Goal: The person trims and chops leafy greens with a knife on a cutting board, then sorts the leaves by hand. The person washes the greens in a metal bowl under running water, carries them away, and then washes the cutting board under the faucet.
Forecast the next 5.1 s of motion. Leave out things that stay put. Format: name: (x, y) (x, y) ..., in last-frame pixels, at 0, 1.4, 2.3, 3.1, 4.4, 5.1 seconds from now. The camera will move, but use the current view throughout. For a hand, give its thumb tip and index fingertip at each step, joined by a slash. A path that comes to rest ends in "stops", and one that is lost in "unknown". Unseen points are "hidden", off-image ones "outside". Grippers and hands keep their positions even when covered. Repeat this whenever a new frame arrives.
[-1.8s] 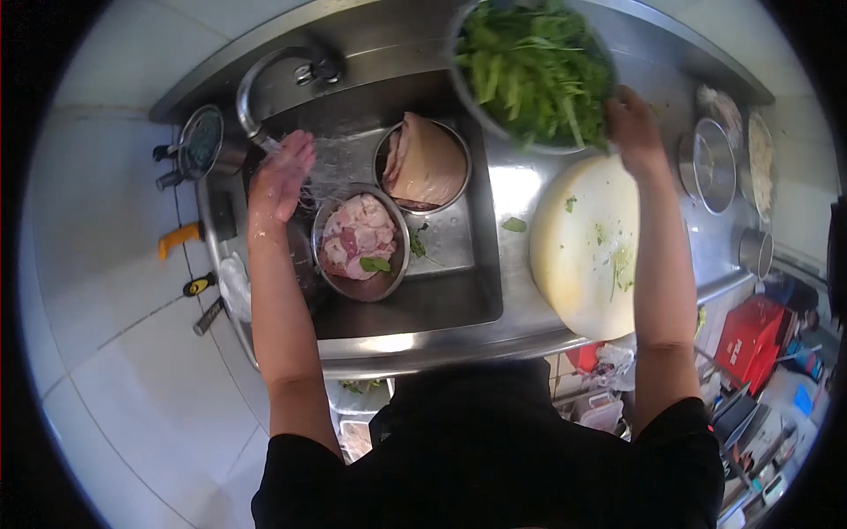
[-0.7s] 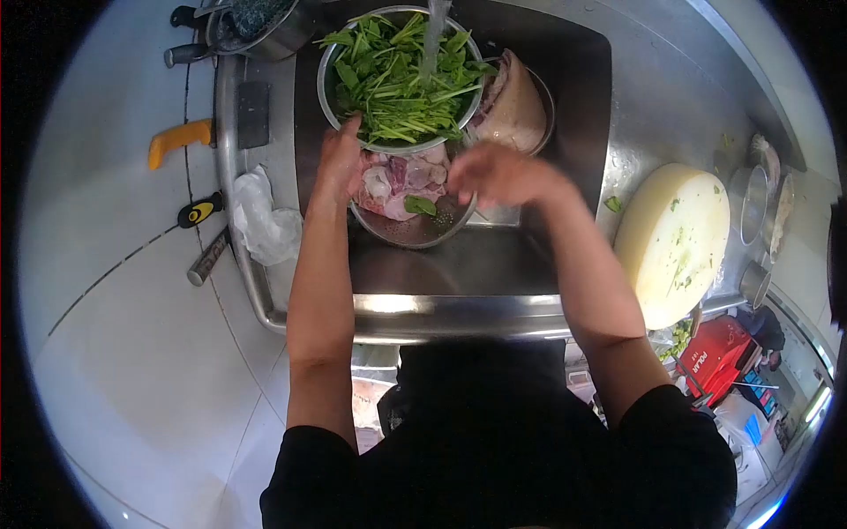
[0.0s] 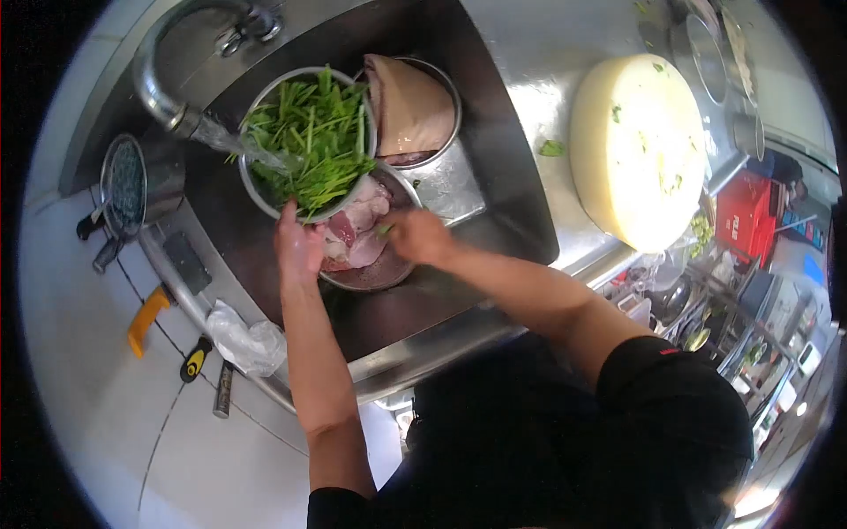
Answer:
metal colander of leafy greens: (307, 143) (303, 148) (291, 180) (291, 142) (288, 169) (301, 170)
left hand: (296, 196)/(305, 188) (294, 205)/(303, 191) (274, 235)/(288, 229) (278, 191)/(296, 185) (280, 213)/(296, 202) (290, 212)/(306, 208)
right hand: (401, 232)/(394, 227) (438, 207)/(439, 204) (383, 232)/(347, 208) (314, 173)/(277, 156) (297, 172)/(262, 132) (305, 172)/(294, 123)

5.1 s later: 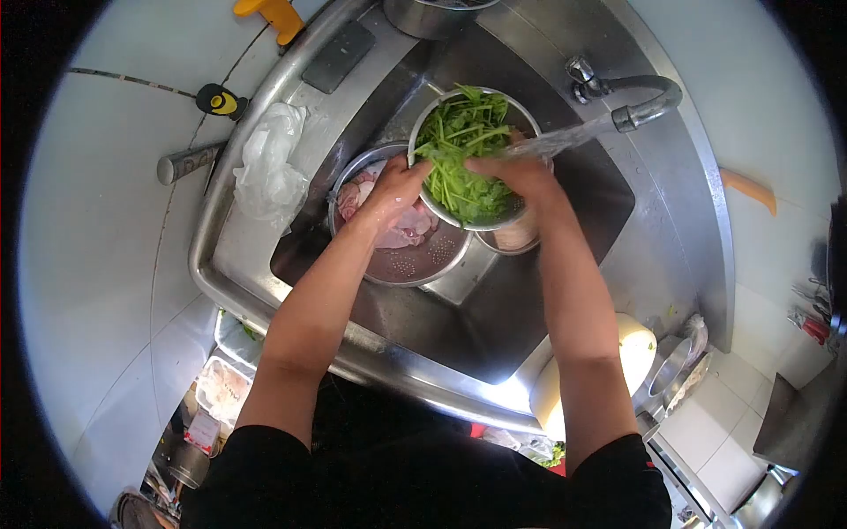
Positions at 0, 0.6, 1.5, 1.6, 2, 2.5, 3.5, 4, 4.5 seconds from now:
metal colander of leafy greens: (475, 157) (488, 145) (482, 161) (490, 168) (485, 156) (490, 177) (462, 144) (478, 154) (475, 156)
left hand: (429, 159)/(435, 172) (452, 148)/(450, 154) (433, 164)/(443, 173) (439, 163)/(448, 174) (440, 161)/(444, 163) (447, 176)/(450, 178) (419, 153)/(426, 155) (435, 167)/(441, 164) (434, 166)/(438, 165)
right hand: (478, 163)/(502, 132) (493, 149)/(510, 117) (505, 162)/(516, 138) (488, 167)/(501, 141) (521, 147)/(526, 136) (478, 148)/(489, 135) (499, 142)/(503, 126) (468, 193)/(465, 133) (501, 150)/(519, 126)

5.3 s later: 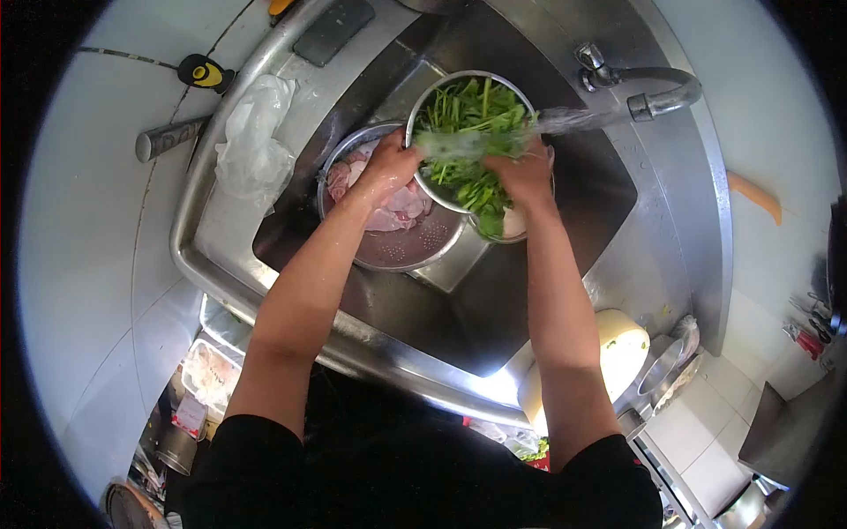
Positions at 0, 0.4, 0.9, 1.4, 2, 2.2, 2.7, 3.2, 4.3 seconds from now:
metal colander of leafy greens: (472, 142) (473, 141) (459, 108) (451, 113) (467, 137) (461, 128) (456, 130) (476, 165) (477, 171)
small clump of leafy greens: (490, 220) (483, 217) (484, 207) (475, 207) (522, 156) hidden hidden hidden hidden
left hand: (428, 152)/(433, 147) (425, 149)/(429, 144) (411, 125)/(417, 121) (402, 135)/(407, 130) (421, 148)/(427, 140) (415, 145)/(421, 136) (412, 149)/(417, 141) (424, 164)/(431, 165) (431, 175)/(436, 174)
right hand: (486, 160)/(506, 129) (509, 150)/(516, 129) (484, 210)/(504, 195) (478, 209)/(474, 209) (540, 151)/(541, 142) (489, 224)/(486, 219) (481, 218)/(481, 213) (475, 171)/(507, 127) (446, 174)/(449, 141)

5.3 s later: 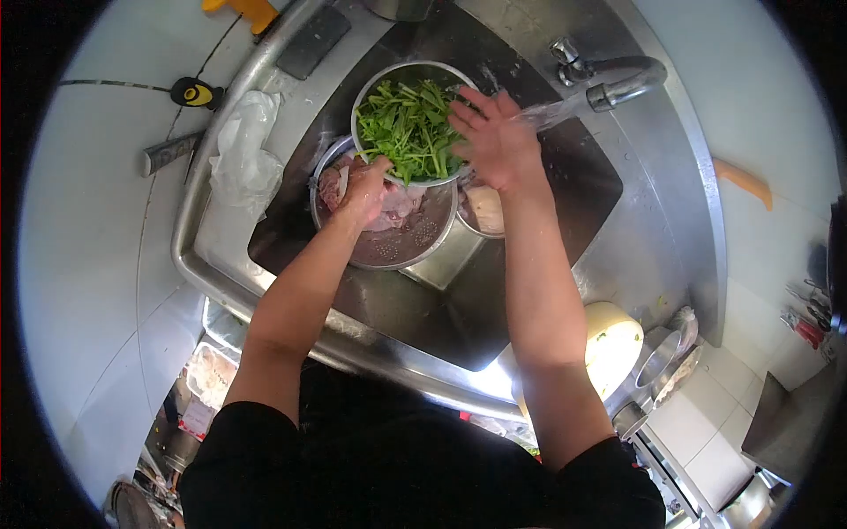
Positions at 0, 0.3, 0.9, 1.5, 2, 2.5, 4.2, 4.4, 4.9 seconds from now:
metal colander of leafy greens: (416, 126) (415, 144) (522, 141) (486, 225) (574, 373) (540, 479) outside outside outside
left hand: (391, 161)/(389, 153) (374, 180)/(375, 169) (441, 100)/(434, 77) (541, 122)/(520, 135) (379, 146)/(387, 146) (506, 120)/(508, 115) (555, 258)/(569, 225) (567, 305)/(585, 277) (634, 411)/(651, 403)
right hand: (489, 100)/(466, 92) (518, 151)/(511, 151) (520, 202)/(528, 184) (503, 284)/(497, 270) (561, 423)/(548, 408) (510, 499)/(510, 489) outside outside outside/(441, 527)

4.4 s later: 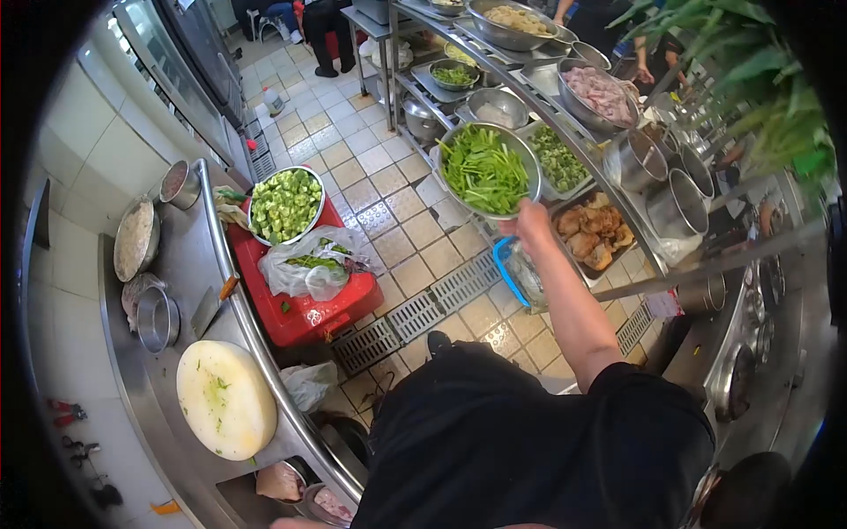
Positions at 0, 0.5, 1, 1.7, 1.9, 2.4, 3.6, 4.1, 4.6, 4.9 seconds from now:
metal colander of leafy greens: (488, 171) (430, 133) (388, 110) (375, 129) (376, 114) (386, 130) (399, 94) (401, 94) (418, 143) (432, 108)
left hand: (264, 523)/outside (198, 467)/(193, 477) (182, 347)/(177, 348) (243, 257)/(237, 259) (256, 245)/(246, 243) (267, 239)/(257, 235) (282, 241)/(279, 243) (281, 249)/(275, 250) (282, 268)/(279, 269) (286, 245)/(281, 247)
right hand: (523, 201)/(509, 205) (463, 156)/(453, 164) (414, 136)/(404, 143) (397, 144)/(393, 146) (400, 124)/(396, 128) (407, 139)/(404, 142) (425, 108)/(420, 114) (427, 110)/(423, 115) (438, 151)/(438, 154) (455, 123)/(453, 129)

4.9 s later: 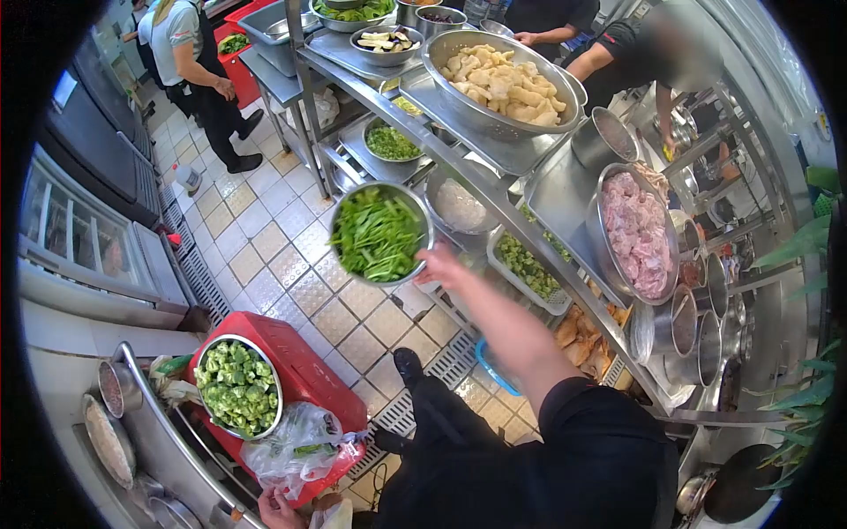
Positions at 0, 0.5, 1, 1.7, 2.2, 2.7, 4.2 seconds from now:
left hand: (279, 494)/(272, 491) (277, 496)/(272, 492) (277, 497)/(274, 495) outside outside outside outside
right hand: (419, 256)/(416, 260) (558, 231)/(549, 224) (564, 210)/(555, 202) (496, 373)/(493, 374) (419, 370)/(421, 369) (413, 404)/(419, 406) outside

